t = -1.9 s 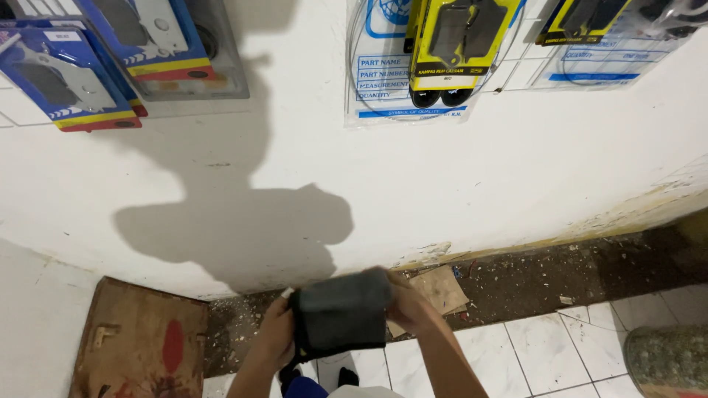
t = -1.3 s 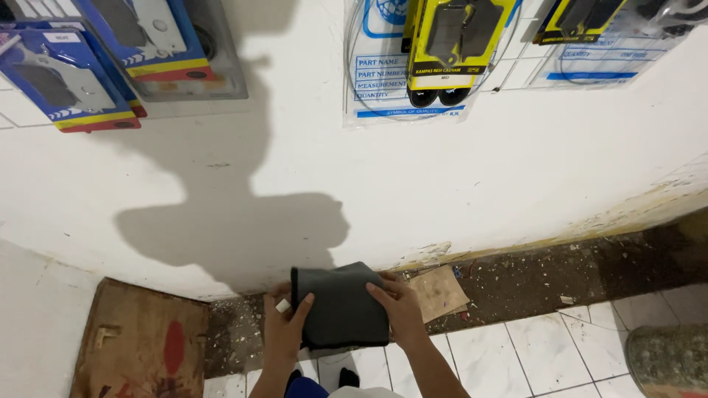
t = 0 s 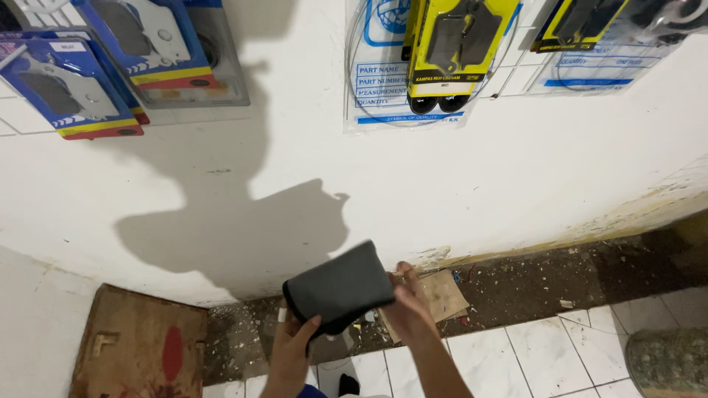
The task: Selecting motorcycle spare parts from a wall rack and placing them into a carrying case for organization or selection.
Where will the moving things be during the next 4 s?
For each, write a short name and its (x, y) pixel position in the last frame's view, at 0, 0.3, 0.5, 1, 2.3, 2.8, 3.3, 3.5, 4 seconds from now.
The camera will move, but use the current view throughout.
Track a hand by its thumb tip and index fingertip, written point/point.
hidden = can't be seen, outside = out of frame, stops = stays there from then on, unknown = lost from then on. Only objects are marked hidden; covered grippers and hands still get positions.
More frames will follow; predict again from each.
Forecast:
dark grey cleaning cloth: (338, 290) (345, 280) (352, 285) (334, 316) (339, 336) (344, 323) (349, 315) (348, 307) (335, 334)
left hand: (315, 323)/(302, 298) (333, 318)/(324, 303) (298, 328)/(297, 311) (331, 319)/(311, 277) (337, 314)/(321, 311) (340, 322)/(327, 312) (339, 343)/(330, 331) (339, 334)/(333, 325) (319, 311)/(322, 309)
right hand: (385, 300)/(385, 278) (378, 297)/(358, 277) (370, 285)/(367, 275) (338, 337)/(336, 309) (365, 309)/(355, 298) (360, 304)/(359, 289) (377, 287)/(366, 280) (369, 304)/(351, 304) (348, 344)/(341, 324)

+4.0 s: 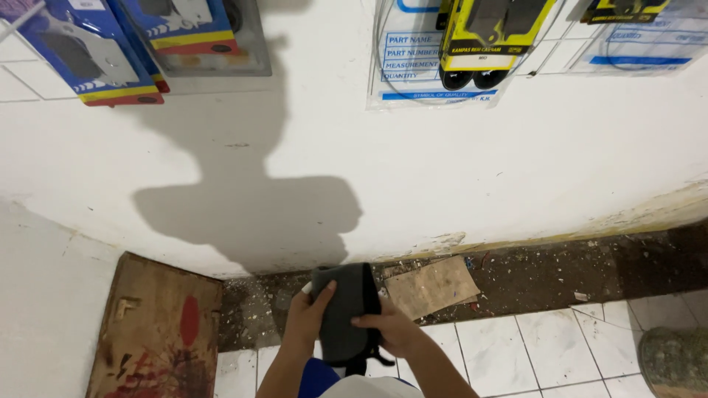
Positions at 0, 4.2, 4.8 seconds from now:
dark grey cleaning cloth: (346, 312) (344, 275) (331, 301)
blue brake pad package: (180, 20) (314, 273) (313, 331)
left hand: (331, 289)/(334, 286) (305, 300)/(317, 269) (292, 316)/(321, 290)
right hand: (359, 322)/(353, 303) (330, 302)/(326, 266) (333, 366)/(329, 298)

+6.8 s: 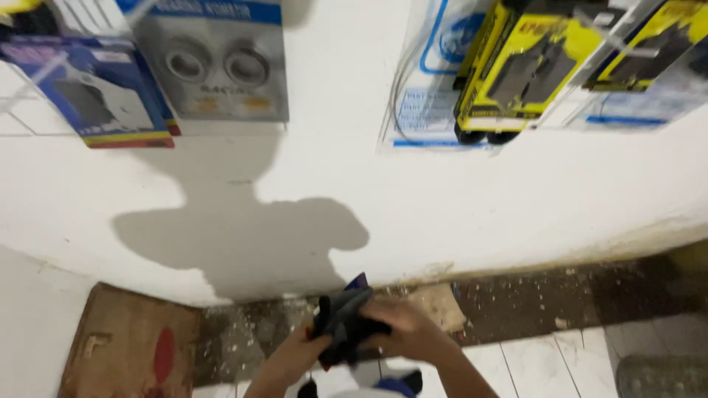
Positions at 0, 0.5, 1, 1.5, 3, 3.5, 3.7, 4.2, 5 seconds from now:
dark grey cleaning cloth: (346, 324) (362, 323) (354, 329) (342, 329) (430, 283) (375, 325) (372, 328) (366, 311) (370, 324)
blue brake pad package: (354, 287) (346, 361) (372, 298) (371, 305) (353, 320) (360, 290) (359, 292) (340, 287) (351, 288)
left hand: (327, 338)/(334, 325) (339, 333)/(348, 330) (331, 326)/(353, 322) (330, 326)/(339, 320) (309, 305)/(348, 314) (288, 326)/(339, 306) (326, 318)/(352, 308) (347, 331)/(358, 314) (322, 333)/(358, 315)
right hand: (364, 337)/(359, 320) (366, 320)/(376, 284) (369, 317)/(383, 299) (357, 385)/(348, 345) (453, 270)/(428, 255) (362, 344)/(373, 316) (367, 344)/(368, 328) (368, 336)/(370, 306) (363, 339)/(376, 316)

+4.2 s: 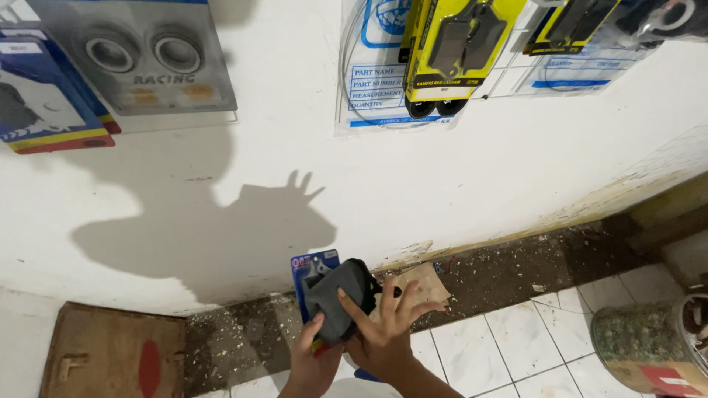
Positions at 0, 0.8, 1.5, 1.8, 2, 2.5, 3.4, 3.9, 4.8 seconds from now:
dark grey cleaning cloth: (338, 301) (343, 313) (334, 331) (348, 310) (334, 333) (345, 319) (352, 304) (344, 303) (334, 310)
blue brake pad package: (314, 283) (326, 283) (320, 283) (334, 279) (316, 286) (325, 289) (324, 293) (318, 293) (309, 288)
left hand: (325, 325)/(335, 307) (301, 330)/(336, 308) (296, 329)/(330, 317) (319, 343)/(326, 328) (293, 326)/(330, 312) (323, 343)/(320, 315) (339, 346)/(316, 313) (322, 334)/(309, 305) (315, 332)/(313, 308)
right hand: (343, 325)/(341, 295) (338, 329)/(347, 304) (336, 336)/(335, 322) (346, 330)/(349, 306) (333, 344)/(337, 329) (339, 335)/(346, 312) (342, 323)/(350, 298) (340, 320)/(344, 293) (328, 320)/(339, 291)

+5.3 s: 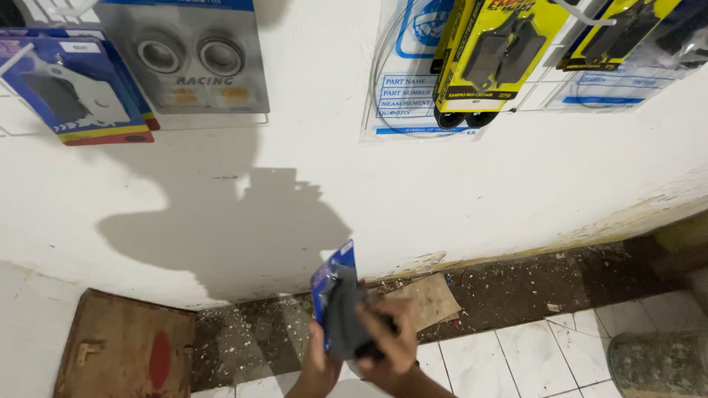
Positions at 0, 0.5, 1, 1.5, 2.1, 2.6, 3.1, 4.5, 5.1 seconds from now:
dark grey cleaning cloth: (354, 322) (355, 323) (365, 313) (341, 353) (354, 329) (344, 354) (370, 324) (352, 344) (367, 322)
blue brake pad package: (331, 290) (335, 292) (344, 299) (341, 297) (349, 292) (323, 289) (318, 292) (333, 294) (339, 297)
left hand: (334, 332)/(340, 308) (311, 318)/(353, 304) (324, 324)/(359, 303) (311, 323)/(359, 298) (305, 321)/(360, 293) (293, 316)/(334, 287) (334, 333)/(318, 300) (339, 339)/(337, 311) (320, 336)/(356, 296)
right hand: (351, 340)/(357, 307) (354, 337)/(360, 310) (366, 340)/(372, 299) (344, 369)/(342, 330) (355, 350)/(353, 309) (350, 368)/(343, 329) (364, 349)/(365, 310) (357, 360)/(358, 317) (369, 346)/(371, 305)

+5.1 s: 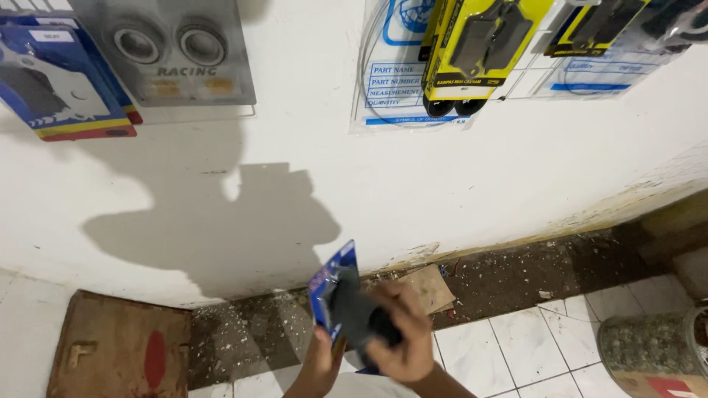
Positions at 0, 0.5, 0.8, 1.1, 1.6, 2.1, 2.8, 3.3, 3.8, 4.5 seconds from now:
dark grey cleaning cloth: (360, 314) (345, 340) (337, 342) (340, 336) (346, 342) (375, 332) (383, 325) (393, 307) (386, 295) (382, 298)
blue brake pad package: (331, 291) (338, 289) (333, 288) (333, 286) (335, 289) (341, 305) (343, 301) (339, 310) stops
left hand: (313, 330)/(348, 289) (304, 324)/(345, 293) (338, 338)/(334, 304) (292, 336)/(338, 307) (303, 334)/(342, 306) (320, 340)/(346, 298) (319, 334)/(351, 289) (322, 331)/(332, 307) (316, 335)/(327, 319) (313, 325)/(332, 321)
right hand: (362, 338)/(363, 298) (347, 357)/(345, 319) (340, 364)/(335, 321) (341, 351)/(336, 311) (343, 354)/(340, 320) (371, 333)/(365, 306) (380, 333)/(369, 303) (394, 309)/(391, 279) (383, 314)/(384, 273) (388, 314)/(381, 275)

